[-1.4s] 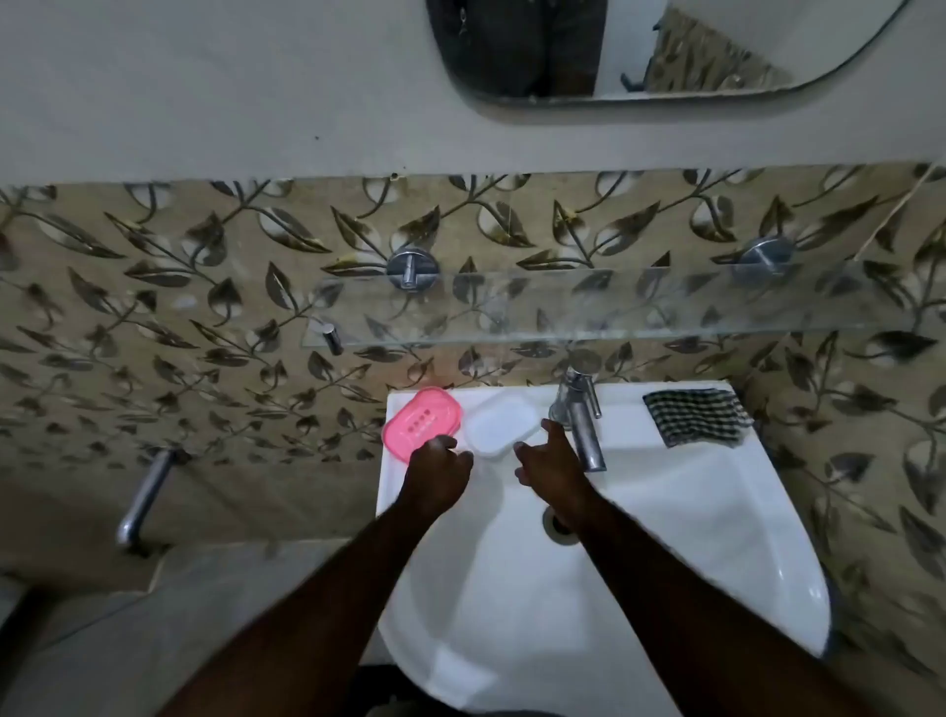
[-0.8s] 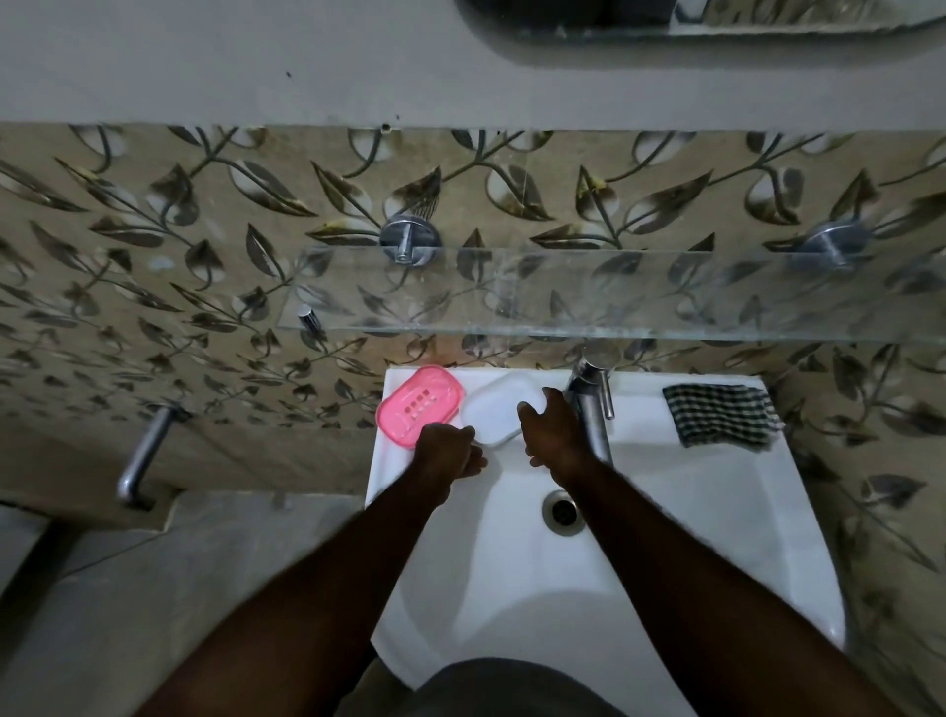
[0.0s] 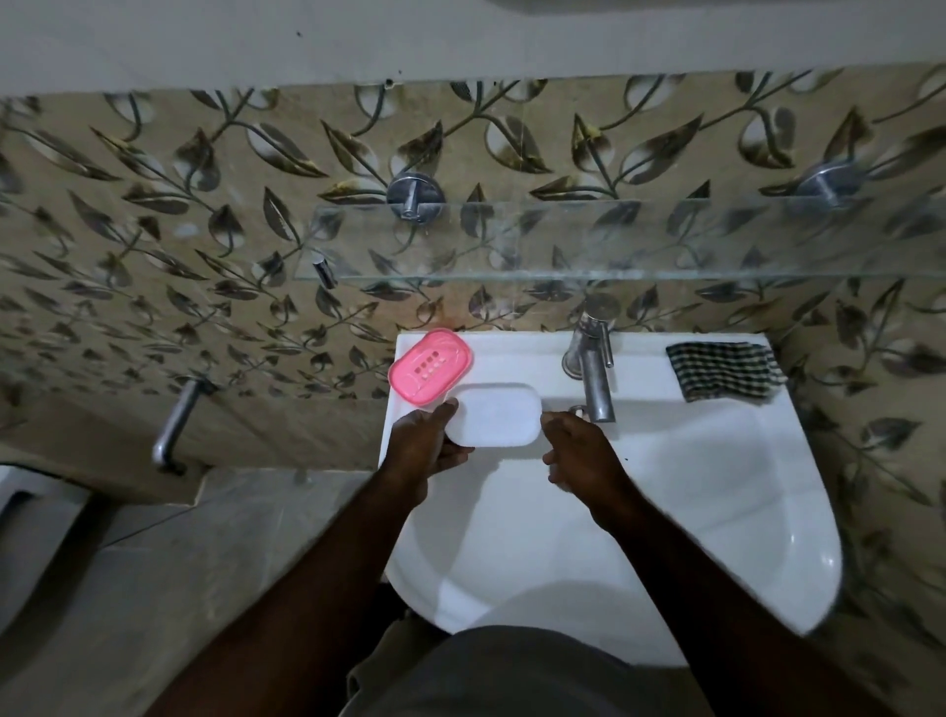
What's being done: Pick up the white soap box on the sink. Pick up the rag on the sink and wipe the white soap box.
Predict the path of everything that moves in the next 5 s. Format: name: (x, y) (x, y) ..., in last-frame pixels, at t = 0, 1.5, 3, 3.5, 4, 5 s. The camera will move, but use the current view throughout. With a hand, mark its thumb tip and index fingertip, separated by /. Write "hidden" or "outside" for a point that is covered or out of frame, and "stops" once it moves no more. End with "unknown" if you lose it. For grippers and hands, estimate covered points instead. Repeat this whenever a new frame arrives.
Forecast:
white plastic soap box: (494, 415) (522, 433) (520, 427) (573, 426) (562, 414) (534, 405)
dark checkered rag: (724, 370) (724, 370) (724, 370) (724, 370) (724, 370) (693, 395)
left hand: (456, 398)/(451, 417) (526, 420)/(495, 443) (525, 473)/(491, 416) (582, 464)/(570, 385) (577, 444)/(527, 372) (540, 425)/(523, 369)
right hand: (546, 417)/(535, 432) (564, 458)/(553, 456) (550, 430)/(543, 443) (592, 457)/(586, 462) (630, 437)/(624, 429) (718, 382)/(710, 398)

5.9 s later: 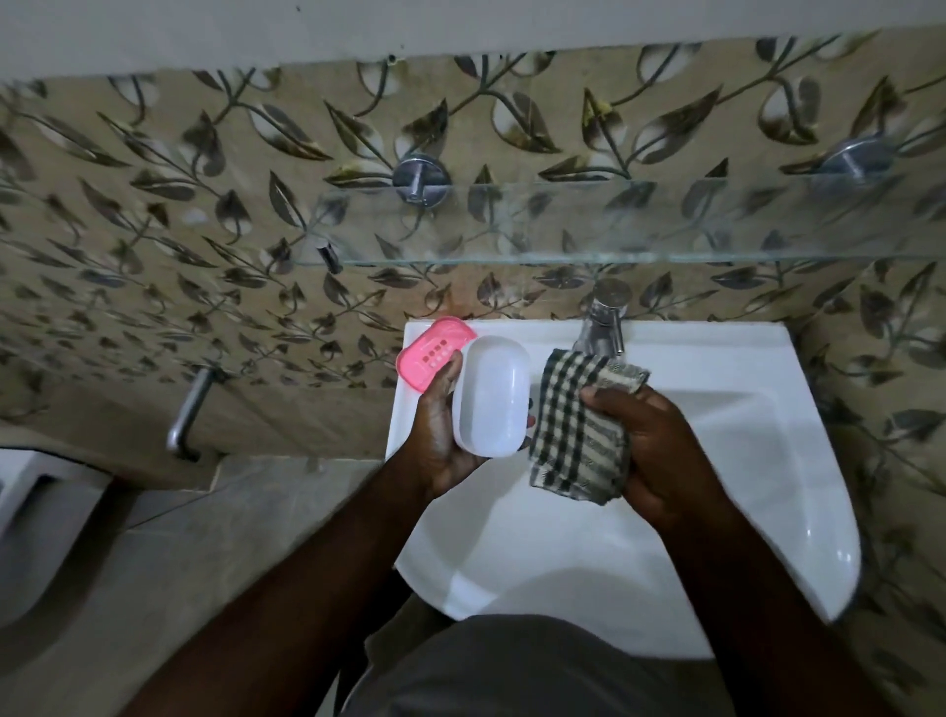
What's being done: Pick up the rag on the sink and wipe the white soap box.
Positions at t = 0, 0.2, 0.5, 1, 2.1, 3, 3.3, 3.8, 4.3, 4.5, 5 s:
white plastic soap box: (492, 396) (489, 384) (487, 386) (448, 397) (479, 335) (482, 342) (482, 308) (489, 325) (488, 347) stops
dark checkered rag: (582, 426) (573, 418) (560, 415) (461, 394) (459, 408) (459, 414) (451, 381) (461, 393) (470, 406) (466, 410) (491, 390)
left hand: (463, 358)/(511, 367) (457, 354)/(512, 362) (450, 345)/(515, 359) (456, 346)/(510, 370) (463, 317)/(505, 348) (461, 309)/(503, 334) (460, 292)/(509, 326) (467, 290)/(499, 306) (468, 300)/(496, 317) (479, 298)/(508, 312) (479, 294)/(505, 313)
right hand: (584, 399)/(570, 374) (576, 385)/(561, 366) (566, 386)/(551, 373) (471, 369)/(460, 363) (455, 377)/(446, 382) (454, 396)/(453, 403) (451, 366)/(445, 364) (463, 380)/(467, 394) (482, 417)/(468, 407) (475, 381)/(475, 404) (495, 375)/(479, 371)

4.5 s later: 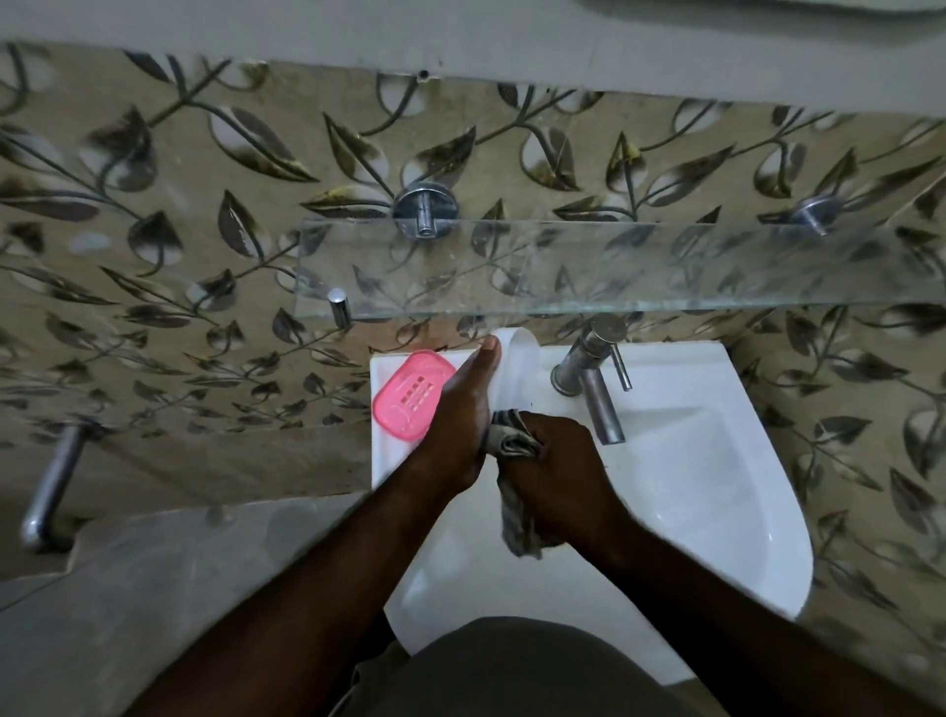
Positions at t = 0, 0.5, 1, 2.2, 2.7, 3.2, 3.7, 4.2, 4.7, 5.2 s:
white plastic soap box: (511, 383) (502, 384) (490, 400) (491, 405) (481, 382) (484, 376) (473, 386) (468, 369) (477, 371) (481, 364)
dark checkered rag: (513, 476) (529, 447) (561, 440) (510, 494) (498, 482) (496, 472) (484, 457) (490, 463) (488, 415) (492, 410)
left hand: (494, 342)/(514, 351) (491, 336)/(509, 352) (470, 356)/(504, 361) (481, 343)/(487, 357) (463, 332)/(473, 339) (464, 329)/(476, 343) (461, 331)/(484, 347) (488, 387)/(505, 389) (483, 354)/(496, 345) (485, 341)/(504, 344)
right hand: (501, 436)/(508, 462) (519, 426)/(499, 422) (568, 400)/(544, 395) (507, 468)/(505, 482) (495, 438)/(508, 449) (481, 431)/(494, 436) (498, 468)/(481, 458) (471, 420)/(484, 420) (492, 430)/(489, 411) (480, 406)/(491, 406)

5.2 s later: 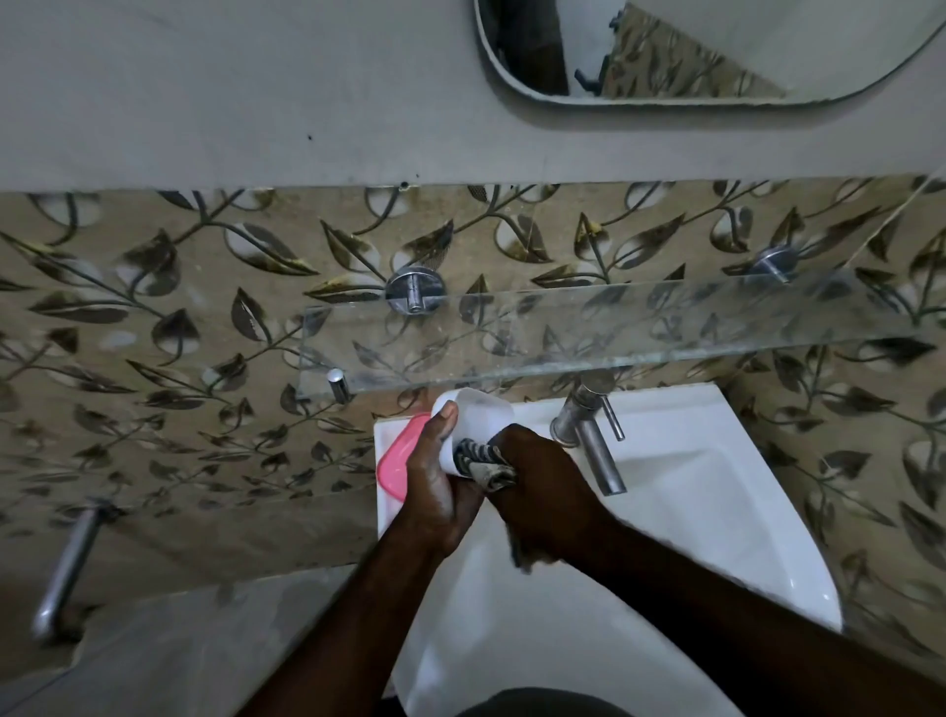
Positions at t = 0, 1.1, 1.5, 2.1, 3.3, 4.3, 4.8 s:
white plastic soap box: (473, 426) (481, 425) (483, 431) (474, 429) (470, 438) (461, 446) (469, 437)
dark checkered rag: (488, 469) (502, 471) (504, 476) (477, 496) (484, 498) (543, 478) (474, 478)
left hand: (474, 404)/(494, 404) (469, 399)/(486, 394) (477, 408)/(491, 404) (464, 412)/(495, 420) (446, 393)/(481, 406) (415, 399)/(471, 404) (446, 404)/(494, 411)
right hand: (476, 466)/(488, 465) (493, 477)/(494, 478) (493, 477)/(494, 477) (461, 474)/(469, 486) (491, 502)/(484, 488) (537, 455)/(536, 427) (475, 488)/(477, 466)

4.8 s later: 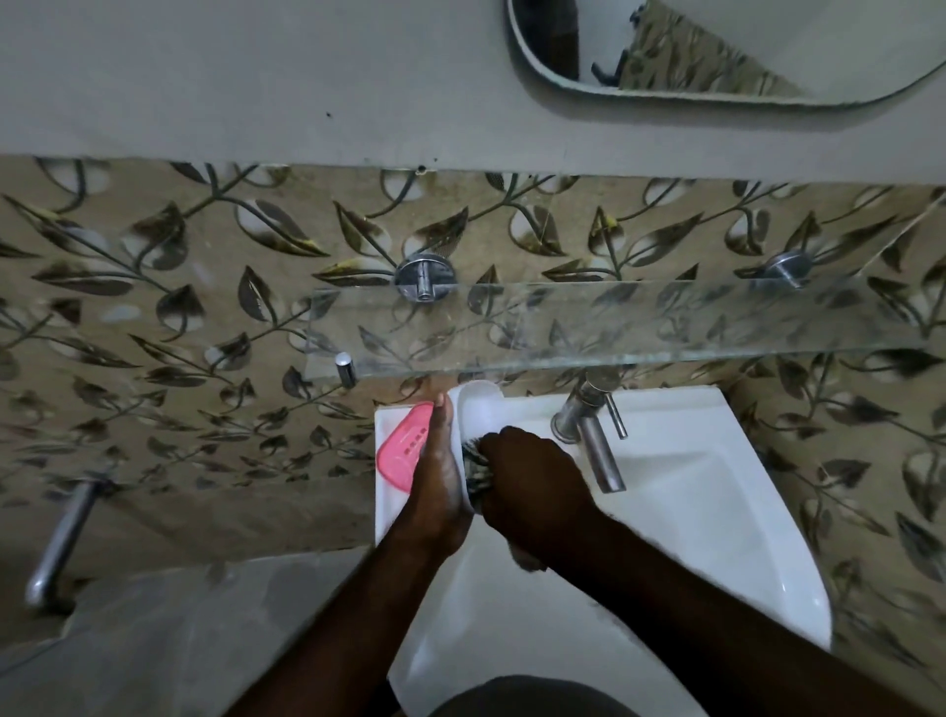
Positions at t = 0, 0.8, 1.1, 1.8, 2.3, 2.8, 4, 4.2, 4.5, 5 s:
white plastic soap box: (473, 429) (485, 426) (484, 417) (497, 452) (489, 432) (499, 454) (501, 407) (506, 420) (501, 458) (513, 406)
dark checkered rag: (476, 470) (495, 481) (481, 476) (518, 429) (515, 447) (508, 431) (510, 496) (513, 491) (513, 431) (529, 489)
left hand: (451, 394)/(498, 403) (456, 384)/(506, 397) (468, 377)/(498, 400) (478, 388)/(527, 400) (481, 377)/(523, 394) (480, 378)/(520, 398) (482, 372)/(505, 391) (488, 373)/(513, 391) (490, 380)/(529, 399) (490, 381)/(522, 396)
right hand: (476, 480)/(480, 458) (501, 482)/(480, 468) (483, 480)/(483, 478) (520, 429)/(502, 400) (513, 408)/(519, 429) (507, 449)/(506, 401) (515, 474)/(506, 491) (536, 509)/(491, 486) (524, 460)/(512, 417) (501, 446)/(507, 481)

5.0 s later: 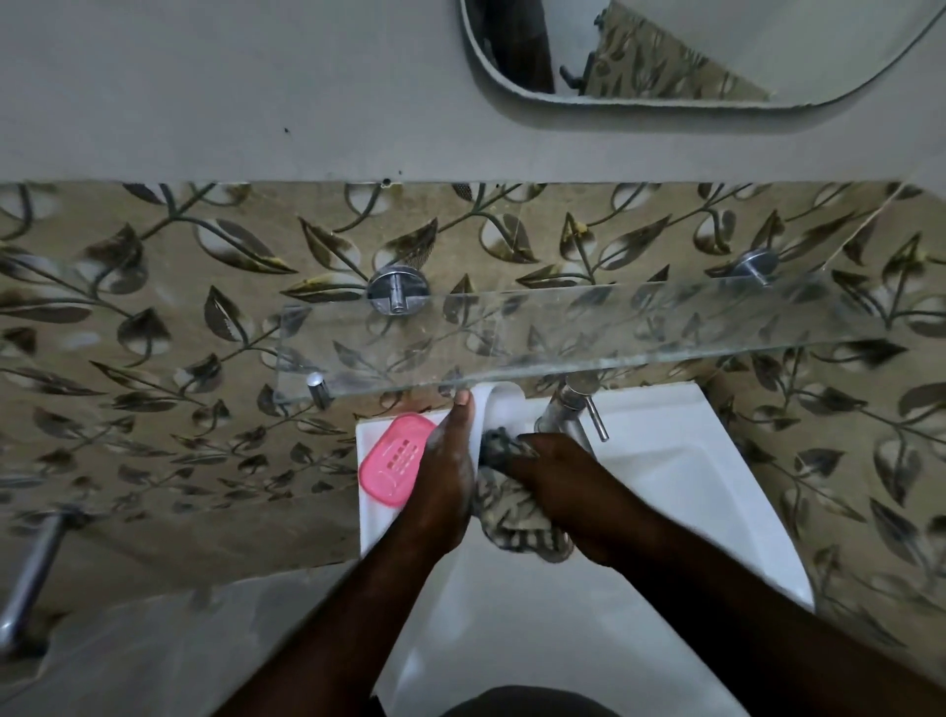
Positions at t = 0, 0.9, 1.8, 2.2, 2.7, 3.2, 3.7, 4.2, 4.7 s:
white plastic soap box: (492, 415) (490, 462) (491, 431) (491, 457) (500, 482) (529, 497) (507, 495) (517, 480) (531, 479)
dark checkered rag: (511, 500) (504, 460) (509, 476) (495, 564) (595, 485) (600, 525) (584, 485) (538, 454) (514, 496)
left hand: (468, 391)/(502, 404) (477, 383)/(504, 408) (482, 412)/(540, 441) (465, 399)/(497, 418) (465, 420)/(521, 432) (509, 458)/(537, 462) (531, 505)/(503, 450) (536, 499)/(548, 467) (529, 498)/(552, 470)
right hand: (481, 458)/(489, 493) (518, 452)/(497, 439) (517, 446)/(494, 445) (504, 566)/(490, 558) (593, 456)/(572, 447) (568, 478)/(539, 464) (563, 456)/(566, 458) (567, 471)/(526, 419) (556, 511)/(500, 446)

